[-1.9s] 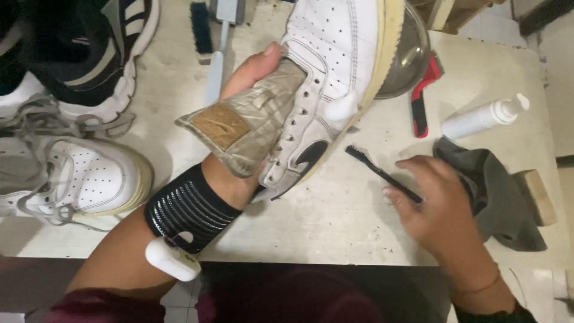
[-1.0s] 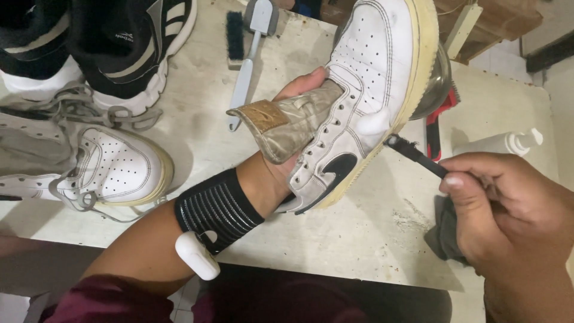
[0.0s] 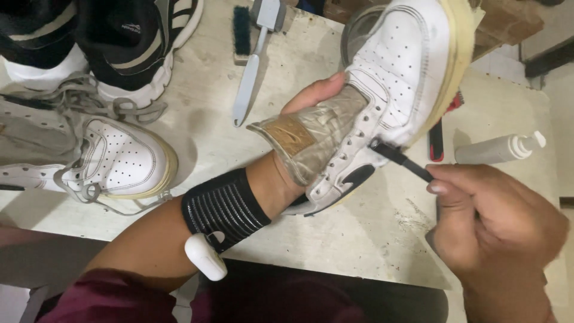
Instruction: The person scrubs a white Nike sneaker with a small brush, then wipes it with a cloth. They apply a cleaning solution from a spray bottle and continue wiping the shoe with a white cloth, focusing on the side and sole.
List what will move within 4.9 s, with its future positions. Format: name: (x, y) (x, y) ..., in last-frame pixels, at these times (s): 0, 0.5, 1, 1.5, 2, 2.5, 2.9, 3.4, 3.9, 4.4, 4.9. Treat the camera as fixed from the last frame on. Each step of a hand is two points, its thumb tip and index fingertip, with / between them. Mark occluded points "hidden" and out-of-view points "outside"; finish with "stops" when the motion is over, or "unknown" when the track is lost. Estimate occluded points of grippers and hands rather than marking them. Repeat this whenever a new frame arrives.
white Nike sneaker without laces: (377, 112) (387, 109) (385, 111) (391, 109) (392, 103) (389, 107) (371, 99) (355, 98) (366, 104) (371, 104) (366, 101)
small black detailing brush: (415, 168) (450, 161) (451, 136) (452, 110) (448, 122) (473, 124) (434, 144) (404, 146) (406, 153) (406, 149) (414, 138)
left hand: (343, 77)/(371, 75) (347, 78)/(382, 73) (348, 84)/(383, 81) (359, 90)/(387, 93) (352, 88)/(375, 90) (352, 90)/(384, 93) (335, 70)/(357, 72) (322, 62)/(342, 66) (331, 70)/(355, 73) stops
right hand: (445, 168)/(439, 167) (476, 168)/(479, 162) unknown

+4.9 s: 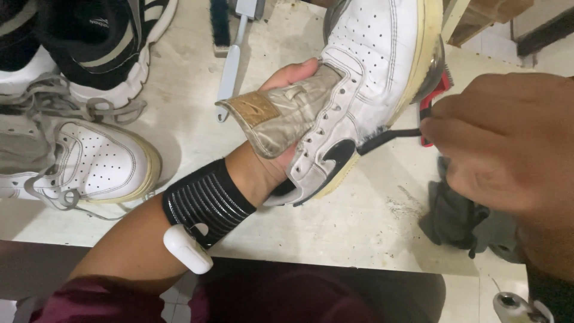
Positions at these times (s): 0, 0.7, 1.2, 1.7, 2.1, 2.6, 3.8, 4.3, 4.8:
white Nike sneaker without laces: (354, 97) (354, 98) (359, 101) (355, 98) (360, 102) (364, 103) (378, 105) stops
small black detailing brush: (405, 134) (405, 125) (412, 122) (421, 114) (410, 136) (364, 153) (397, 124) (364, 153) (357, 164)
left hand: (317, 67)/(342, 69) (317, 66)/(346, 66) (323, 69)/(352, 69) (321, 69)/(356, 68) (322, 69)/(355, 67) (326, 73)/(359, 70) (336, 90)/(358, 87) (336, 88)/(364, 90) (335, 85)/(359, 88)
right hand: (458, 131)/(439, 128) (453, 132)/(438, 121) (455, 109)/(452, 117) (478, 132)/(450, 121) (467, 132)/(445, 134) (432, 136)/(405, 142) (454, 148)/(428, 151) (434, 160)/(392, 161) (438, 162)/(401, 157)

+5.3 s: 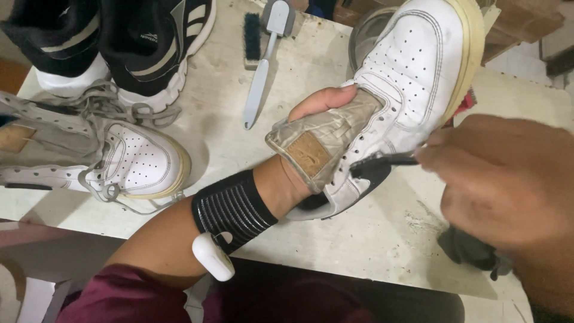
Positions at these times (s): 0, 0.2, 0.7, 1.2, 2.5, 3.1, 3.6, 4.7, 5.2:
white Nike sneaker without laces: (390, 108) (384, 107) (385, 105) (384, 105) (370, 108) (363, 108) stops
small black detailing brush: (395, 161) (384, 164) (381, 158) (399, 141) (446, 113) (425, 135) (423, 127) (414, 140) (413, 140)
left hand: (355, 91)/(378, 93) (353, 88)/(379, 86) (350, 90)/(367, 91) (351, 89)/(370, 90) (341, 77)/(365, 78) (334, 72)/(348, 77) (324, 84)/(332, 77) (335, 72)/(353, 72) (332, 76)/(343, 78)
right hand: (469, 164)/(433, 150) (456, 168)/(424, 158) (453, 160)/(426, 149) (459, 142)/(436, 152) (503, 123)/(472, 131) (475, 140)/(446, 143) (478, 126)/(448, 131) (485, 146)/(458, 151) (490, 170)/(479, 163)

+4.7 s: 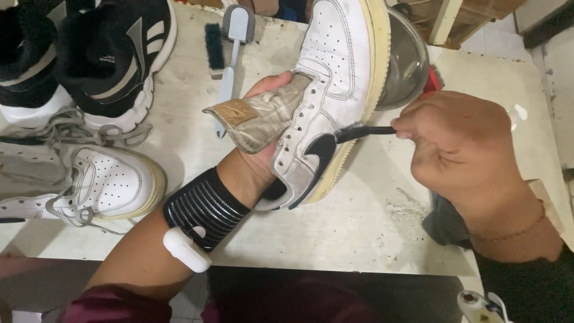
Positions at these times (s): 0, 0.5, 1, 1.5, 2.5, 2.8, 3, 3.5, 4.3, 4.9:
white Nike sneaker without laces: (323, 104) (323, 106) (325, 106) (322, 106) (330, 114) (328, 112) (328, 111) (325, 108) (330, 111) (331, 119)
small black detailing brush: (377, 131) (376, 131) (378, 123) (360, 144) (369, 146) (368, 151) (368, 129) (356, 116) (360, 129) (393, 111)
left hand: (291, 74)/(309, 72) (289, 78)/(300, 79) (291, 78)/(306, 77) (285, 76)/(297, 78) (286, 98)/(297, 86) (293, 78)/(312, 79) (283, 104)/(293, 81) (277, 96)/(289, 78) (289, 113)/(297, 81) (301, 92)/(319, 83)
right hand: (443, 129)/(418, 137) (451, 152)/(437, 147) (413, 122)/(401, 137) (381, 150)/(377, 150) (398, 152)/(385, 153) (404, 162)/(385, 156) (405, 144)/(386, 143) (403, 143)/(380, 132) (411, 148)/(386, 144) (447, 135)/(418, 132)

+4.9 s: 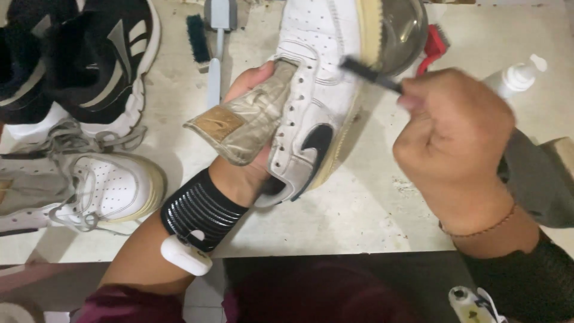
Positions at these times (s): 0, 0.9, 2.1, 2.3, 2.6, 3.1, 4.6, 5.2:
white Nike sneaker without laces: (309, 99) (310, 80) (243, 79) (242, 81) (245, 80) (243, 81) (269, 85) (271, 82)
small black detailing brush: (381, 81) (392, 134) stops
wooden block shoe brush: (559, 159) hidden (557, 89) (461, 23) outside (345, 12) (259, 113) (259, 123)
left hand: (272, 73)/(290, 60) (259, 35)/(314, 23) (188, 51)/(227, 34) (187, 52)/(233, 32) (190, 53)/(233, 35) (191, 51)/(230, 37) (230, 60)/(247, 61) (232, 59)/(246, 62)
right hand: (441, 101)/(408, 101) (553, 117)/(561, 109) (526, 68)/(501, 66) (464, 38)/outside (374, 16)/outside (354, 25)/outside (294, 99)/(260, 109) (300, 103)/(259, 108)

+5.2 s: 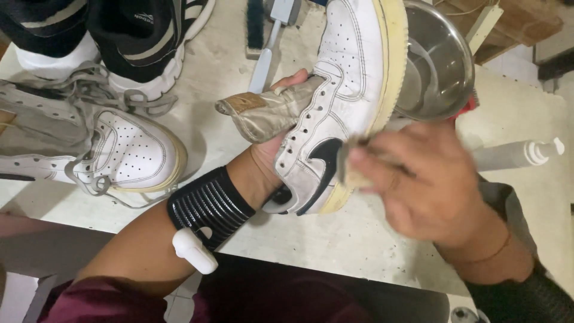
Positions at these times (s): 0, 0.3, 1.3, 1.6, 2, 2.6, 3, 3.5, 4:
white Nike sneaker without laces: (339, 108) (342, 108) (354, 97) (354, 99) (347, 113) (338, 111) (358, 115) (363, 121) (347, 113)
wooden block shoe brush: (366, 163) (396, 97) (316, 178) (351, 152) (385, 114) (365, 182) (379, 156) (398, 78) (389, 138)
left hand: (307, 73)/(321, 81) (308, 73)/(326, 83) (317, 85)/(324, 105) (309, 102)/(323, 88) (317, 88)/(330, 94) (295, 95)/(304, 87) (326, 100)/(347, 99) (333, 109)/(362, 105) (316, 91)/(349, 85)
right hand: (388, 146)/(361, 145) (390, 119)/(394, 89) (324, 164)/(299, 183) (381, 135)/(338, 154) (394, 118)/(376, 110) (366, 181)/(348, 182) (415, 139)/(390, 135) (406, 79)/(405, 51) (413, 140)/(408, 135)

